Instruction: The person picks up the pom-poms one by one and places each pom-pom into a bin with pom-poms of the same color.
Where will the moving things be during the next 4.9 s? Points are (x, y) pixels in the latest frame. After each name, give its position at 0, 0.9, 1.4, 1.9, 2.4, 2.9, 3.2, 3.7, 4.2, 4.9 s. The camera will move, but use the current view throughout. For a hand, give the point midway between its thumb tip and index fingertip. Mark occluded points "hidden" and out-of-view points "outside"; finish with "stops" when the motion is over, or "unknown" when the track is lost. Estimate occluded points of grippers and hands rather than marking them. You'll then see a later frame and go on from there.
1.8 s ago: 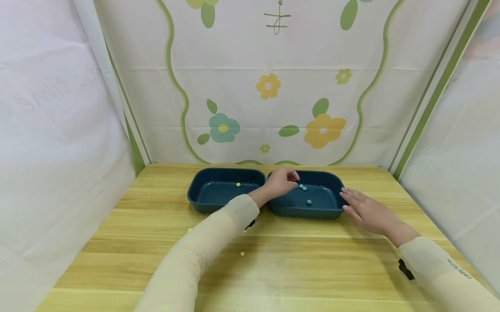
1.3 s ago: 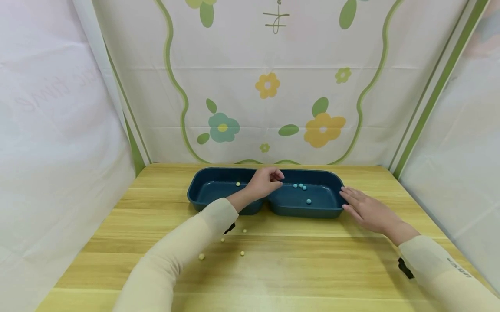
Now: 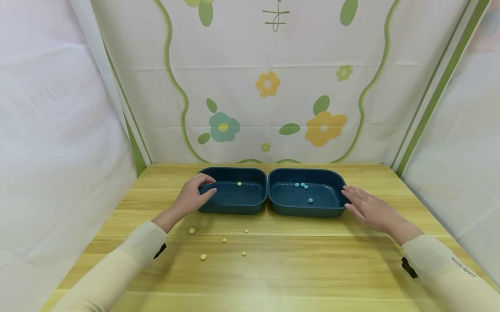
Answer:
left hand: (215, 188) (195, 194) stops
right hand: (347, 200) (342, 196) (309, 208) (280, 224) (261, 236) (250, 250) (247, 251) (243, 258) stops

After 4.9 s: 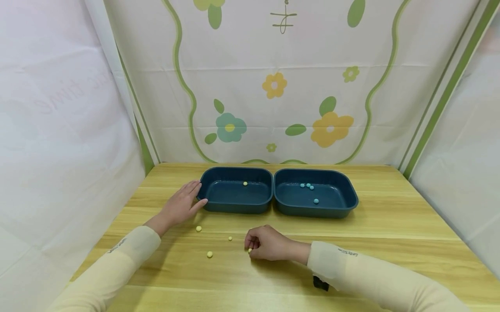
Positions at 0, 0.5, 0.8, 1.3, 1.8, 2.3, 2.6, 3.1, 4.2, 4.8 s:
small yellow pom-pom: (250, 250) (248, 238) (249, 228) (245, 201) (241, 186) (236, 184) (237, 181) hidden (220, 196) (220, 196)
right hand: (249, 254) (248, 241) (247, 232) (243, 203) (239, 187) (235, 184) (235, 182) (233, 181) (235, 188) (241, 214)

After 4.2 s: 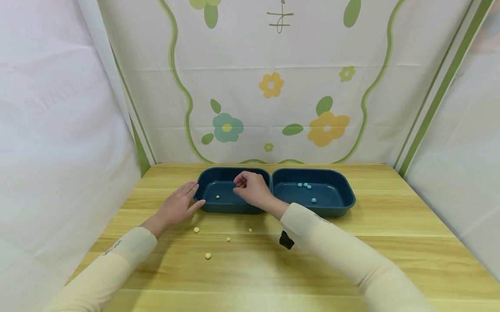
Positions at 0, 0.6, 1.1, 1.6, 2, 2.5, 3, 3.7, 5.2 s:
small yellow pom-pom: (250, 230) (250, 230) (250, 230) (250, 230) (250, 230) (251, 230) (250, 229) (244, 215) hidden
right hand: (233, 188) (239, 215) (246, 225) (248, 231) (249, 232) (248, 233) (248, 232) (242, 217) (235, 179)

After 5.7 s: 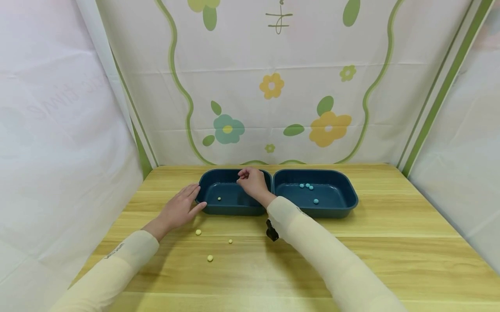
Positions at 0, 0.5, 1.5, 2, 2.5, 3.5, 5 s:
small yellow pom-pom: (230, 242) (230, 242) (230, 242) (230, 242) (230, 242) (230, 242) (234, 198)
right hand: (237, 180) (235, 179) (221, 215) (225, 232) (227, 242) (227, 246) (230, 200)

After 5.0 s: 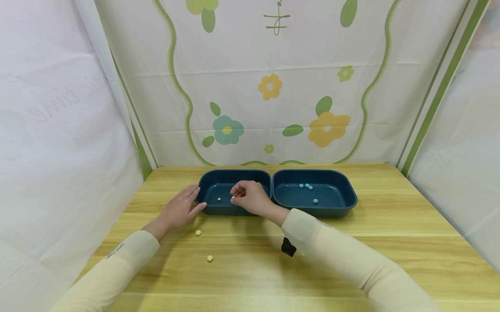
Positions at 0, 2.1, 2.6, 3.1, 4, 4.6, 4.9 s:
small yellow pom-pom: (233, 198) (221, 200) stops
right hand: (230, 200) (235, 185) (229, 185) (218, 209) (203, 245) (202, 259) (203, 260)

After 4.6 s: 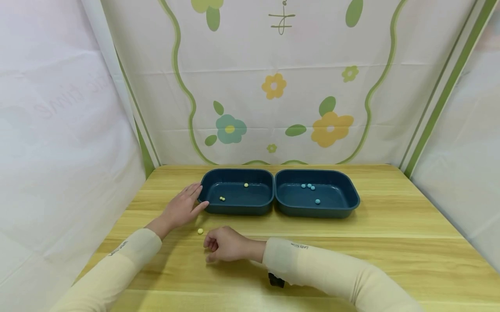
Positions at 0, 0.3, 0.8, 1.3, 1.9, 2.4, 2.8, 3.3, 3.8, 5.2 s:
larger yellow pom-pom: (211, 256) (211, 256) (211, 255) (212, 255) (212, 251) (213, 239) (215, 223) (225, 194) (232, 182) (239, 190)
right hand: (204, 257) (205, 259) (207, 261) (208, 261) (209, 258) (209, 243) (211, 227) (221, 197) (228, 184) (236, 182)

